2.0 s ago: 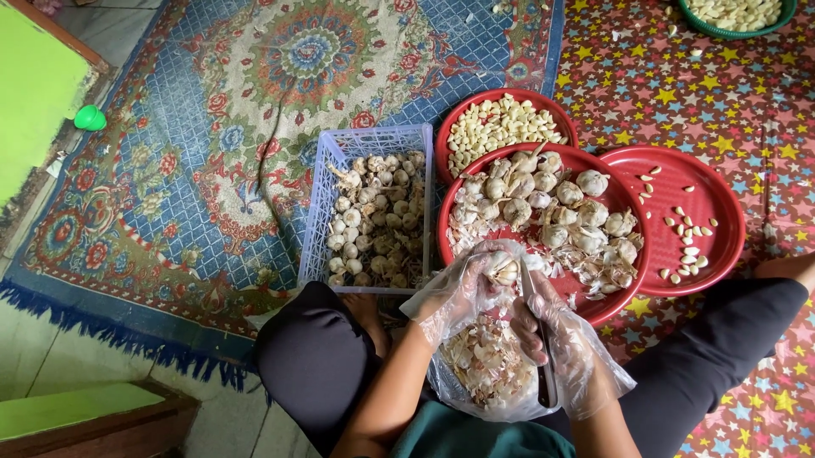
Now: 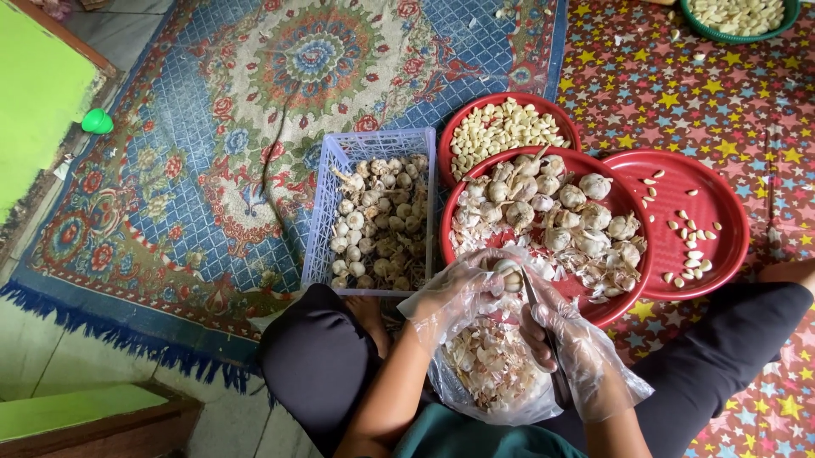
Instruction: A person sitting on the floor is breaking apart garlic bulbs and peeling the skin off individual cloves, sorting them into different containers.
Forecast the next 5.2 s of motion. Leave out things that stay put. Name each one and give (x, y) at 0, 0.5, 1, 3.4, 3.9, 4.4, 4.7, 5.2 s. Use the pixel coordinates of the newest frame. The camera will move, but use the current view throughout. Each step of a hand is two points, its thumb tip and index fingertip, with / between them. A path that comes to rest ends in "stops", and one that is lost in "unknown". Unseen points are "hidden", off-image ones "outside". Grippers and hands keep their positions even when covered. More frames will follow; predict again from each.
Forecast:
left hand: (467, 248)/(497, 252) (482, 259)/(500, 265) (469, 248)/(501, 253) (494, 260)/(518, 268) (489, 266)/(526, 293) (472, 262)/(501, 245) (473, 267)/(500, 259) (500, 284)/(526, 267)
right hand: (539, 308)/(519, 269) (549, 307)/(534, 285) (550, 302)/(547, 263) (510, 288)/(514, 283) (520, 293)/(521, 264) (557, 297)/(557, 258) (547, 302)/(538, 257) (540, 297)/(528, 272)

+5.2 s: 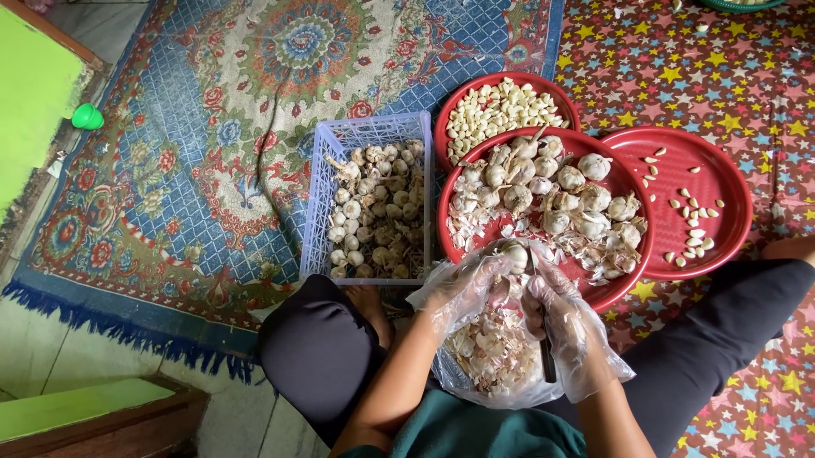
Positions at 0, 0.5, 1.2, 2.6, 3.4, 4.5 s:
garlic bulb: (512, 257) (508, 258) (498, 247) (495, 255) (500, 256) (498, 237)
black-handled knife: (542, 318) (543, 318) (542, 316) hidden (527, 321) (541, 301)
left hand: (496, 269)/(522, 252) (484, 244)/(515, 252) (486, 242)/(511, 238) (487, 254)/(511, 237) (492, 250)/(506, 237) (468, 227)/(498, 214)
right hand: (534, 281)/(522, 256) (535, 283)/(527, 267) (547, 277)/(557, 242) (513, 282)/(514, 249) (522, 282)/(520, 265) (540, 272)/(533, 258)

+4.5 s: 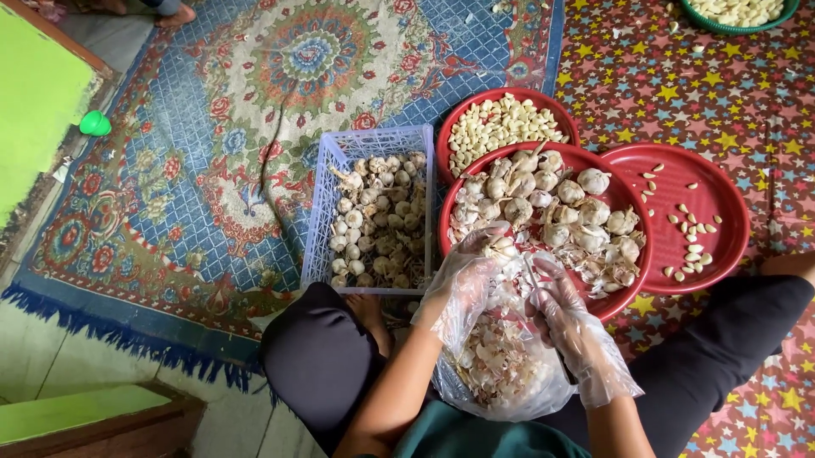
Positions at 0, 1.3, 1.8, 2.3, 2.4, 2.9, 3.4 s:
garlic bulb: (499, 252) (507, 262) (503, 260) (520, 285) stops
black-handled knife: (541, 316) hidden (528, 326) (553, 314) (553, 316) (544, 314) (547, 334)
left hand: (470, 241)/(499, 229) (506, 266)/(520, 256) (504, 271)/(511, 261) (497, 271)/(544, 286) (504, 282)/(542, 287) (509, 284)/(530, 279) (502, 279)/(522, 270)
right hand: (541, 287)/(533, 272) (527, 301)/(527, 272) (531, 290)/(515, 287) (534, 296)/(534, 278) (533, 298)/(542, 273) (538, 304)/(531, 302) (549, 299)/(532, 308)

